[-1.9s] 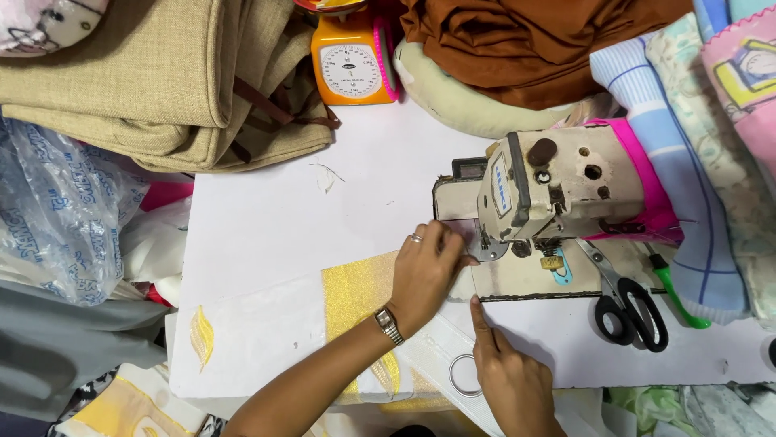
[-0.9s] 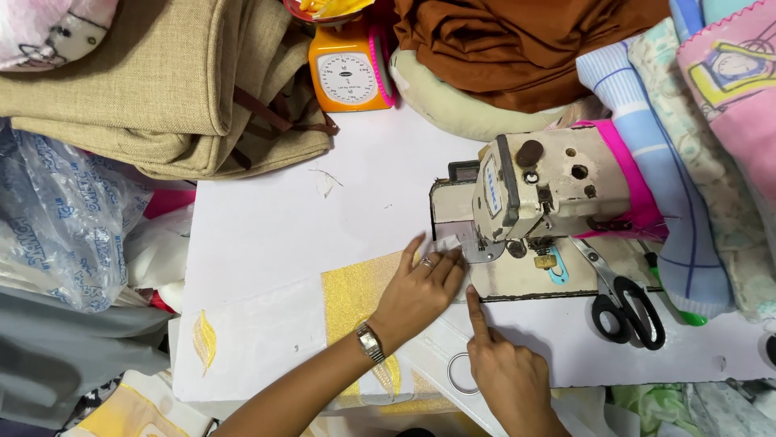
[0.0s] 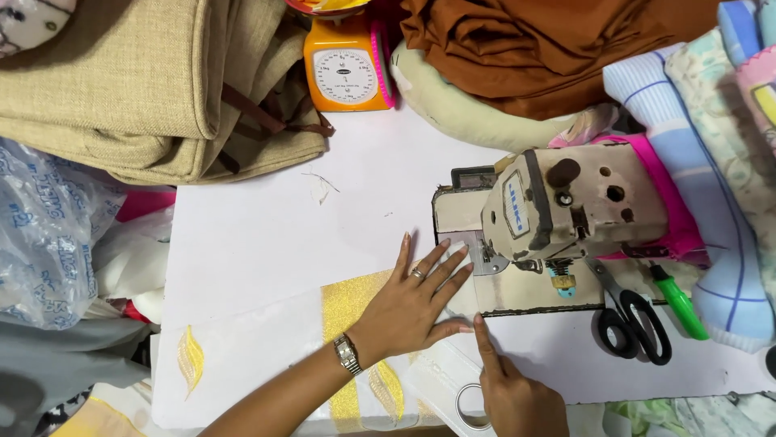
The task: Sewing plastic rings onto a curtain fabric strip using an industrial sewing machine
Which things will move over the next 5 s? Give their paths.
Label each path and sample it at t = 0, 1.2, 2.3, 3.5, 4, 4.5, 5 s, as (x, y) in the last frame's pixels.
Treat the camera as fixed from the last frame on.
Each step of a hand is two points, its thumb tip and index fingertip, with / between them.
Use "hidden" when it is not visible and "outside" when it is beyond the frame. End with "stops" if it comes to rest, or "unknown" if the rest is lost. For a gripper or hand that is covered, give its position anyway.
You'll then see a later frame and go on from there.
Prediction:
sheer white curtain with gold band and leaf pattern: (335, 328) (345, 297) (347, 295) (347, 302) stops
left hand: (473, 330)/(472, 266) (460, 272)/(470, 216) (479, 269)/(478, 237) (478, 301)/(488, 260) (485, 312)/(490, 263) (478, 301)/(486, 262) (480, 311)/(488, 266)
right hand: (498, 365)/(478, 322) (506, 355)/(496, 305) (500, 361)/(498, 309) (516, 367)/(500, 322) (514, 382)/(498, 311) (494, 324)/(493, 309) (502, 332)/(493, 305)

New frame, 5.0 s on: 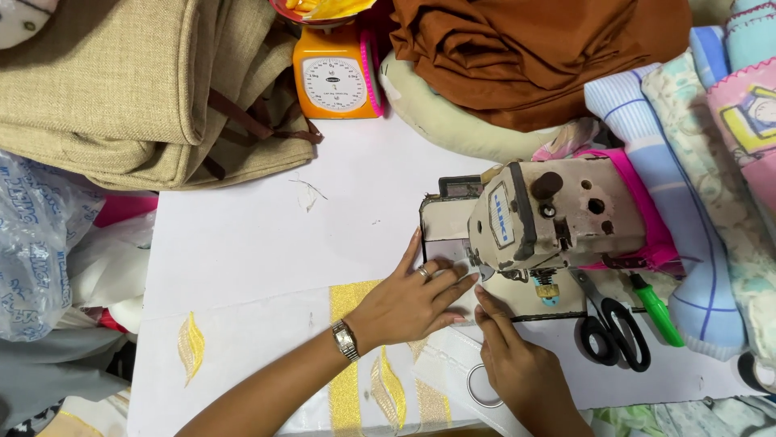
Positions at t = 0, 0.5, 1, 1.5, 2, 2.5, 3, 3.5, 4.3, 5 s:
sheer white curtain with gold band and leaf pattern: (332, 316) (333, 317) (337, 319) (335, 319) (349, 382) (332, 388) (372, 361) (359, 328) (338, 350) (337, 345)
white curtain tape with eyelet rings: (467, 378) (467, 378) (467, 378) (467, 378) (475, 424) outside outside (384, 417) (466, 399) (473, 384)
left hand: (467, 320)/(476, 275) (468, 320)/(475, 271) (472, 327)/(477, 277) (469, 321)/(474, 272) (385, 336)/(381, 277) outside (293, 388)/(304, 328) (303, 316)/(301, 272) (442, 290)/(497, 295) (430, 336)/(473, 319)
right hand: (489, 340)/(480, 313) (493, 341)/(478, 311) (492, 350)/(479, 318) (489, 346)/(478, 312) (495, 379)/(493, 349) (579, 404)/(572, 376) (489, 354)/(506, 329) (492, 353)/(490, 327) (486, 362)/(487, 323) (491, 372)/(484, 322)

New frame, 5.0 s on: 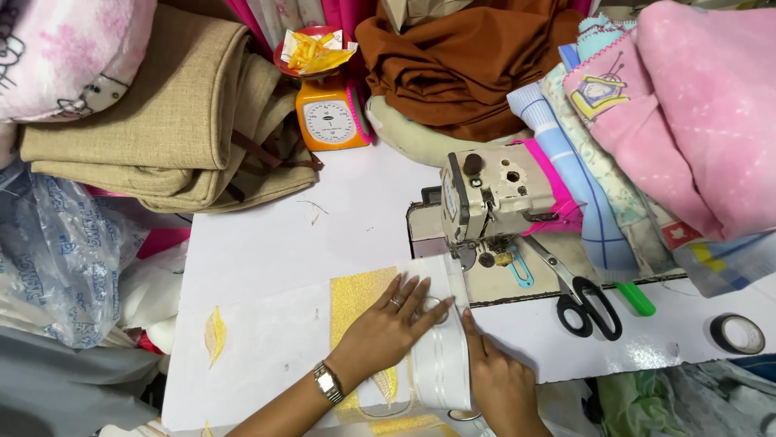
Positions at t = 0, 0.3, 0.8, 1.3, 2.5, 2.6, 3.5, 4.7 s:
sheer white curtain with gold band and leaf pattern: (336, 334) (336, 332) (336, 329) (338, 329) (332, 321) (332, 321) (336, 318) (332, 322)
white curtain tape with eyelet rings: (441, 342) (443, 333) (449, 337) (453, 332) (449, 324) stops
left hand: (416, 322)/(450, 300) (421, 307)/(457, 284) (407, 304)/(450, 285) (427, 299)/(455, 281) (414, 298)/(443, 281) (415, 298)/(444, 281) (421, 305)/(453, 282) (419, 315)/(450, 285)
right hand: (482, 362)/(470, 313) (494, 363)/(471, 312) (493, 358)/(475, 322) (496, 359)/(480, 327) (471, 305)/(453, 278) (470, 304)/(454, 276) (475, 304)/(472, 310) (518, 321)/(510, 299)

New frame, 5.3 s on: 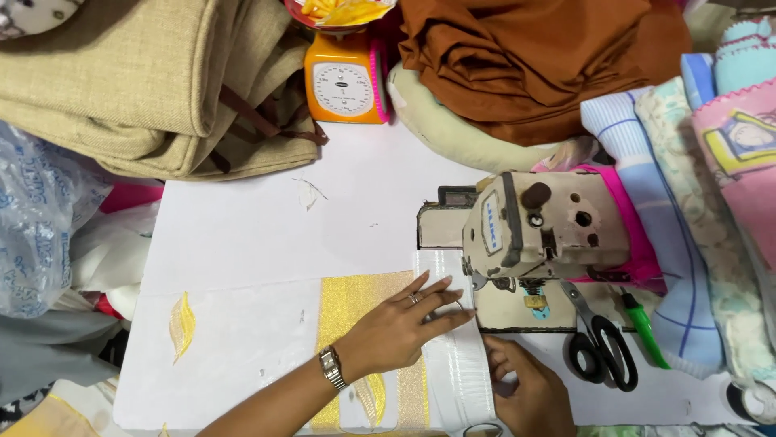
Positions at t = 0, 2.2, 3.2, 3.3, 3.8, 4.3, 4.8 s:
sheer white curtain with gold band and leaf pattern: (325, 333) (323, 379) (327, 371) (329, 369) (327, 361) (327, 367) (319, 353)
white curtain tape with eyelet rings: (457, 353) (459, 408) (439, 387) (440, 381) (460, 384) (460, 380) (456, 371)
left hand: (415, 324)/(469, 313) (437, 389)/(468, 380) (448, 352)/(466, 324) (447, 343)/(460, 330) (452, 379)/(485, 352) (436, 427)/(453, 357) (211, 316)/(168, 271)
right hand: (485, 386)/(484, 340) (520, 436)/outside (482, 409)/(491, 392) (482, 409)/(490, 391) (478, 408)/(489, 417) (502, 409)/(499, 375) (499, 411)/(486, 378)

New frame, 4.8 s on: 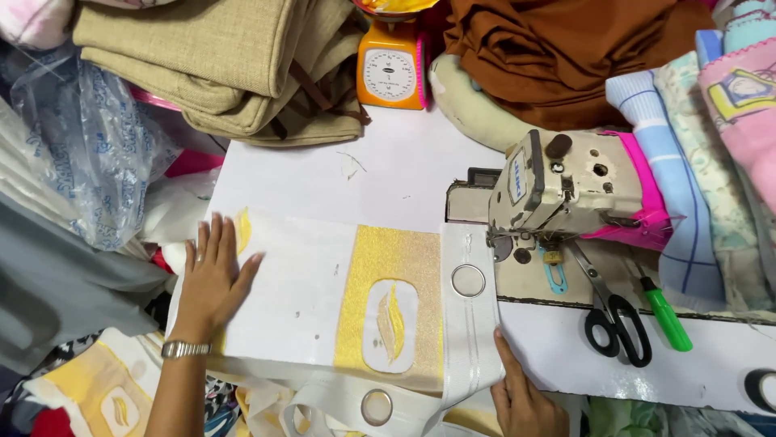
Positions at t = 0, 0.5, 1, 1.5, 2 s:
white curtain tape with eyelet rings: (470, 333) (466, 331) (470, 333) (451, 338) (468, 348)
left hand: (259, 256)/(225, 217) (252, 250)/(227, 212) (448, 348)/(503, 330) (447, 326)/(434, 334) (463, 361)/(496, 336)
right hand: (510, 373)/(499, 338) (502, 379)/(493, 341) (497, 383)/(495, 346) (486, 374)/(494, 348) (516, 400)/(495, 359)

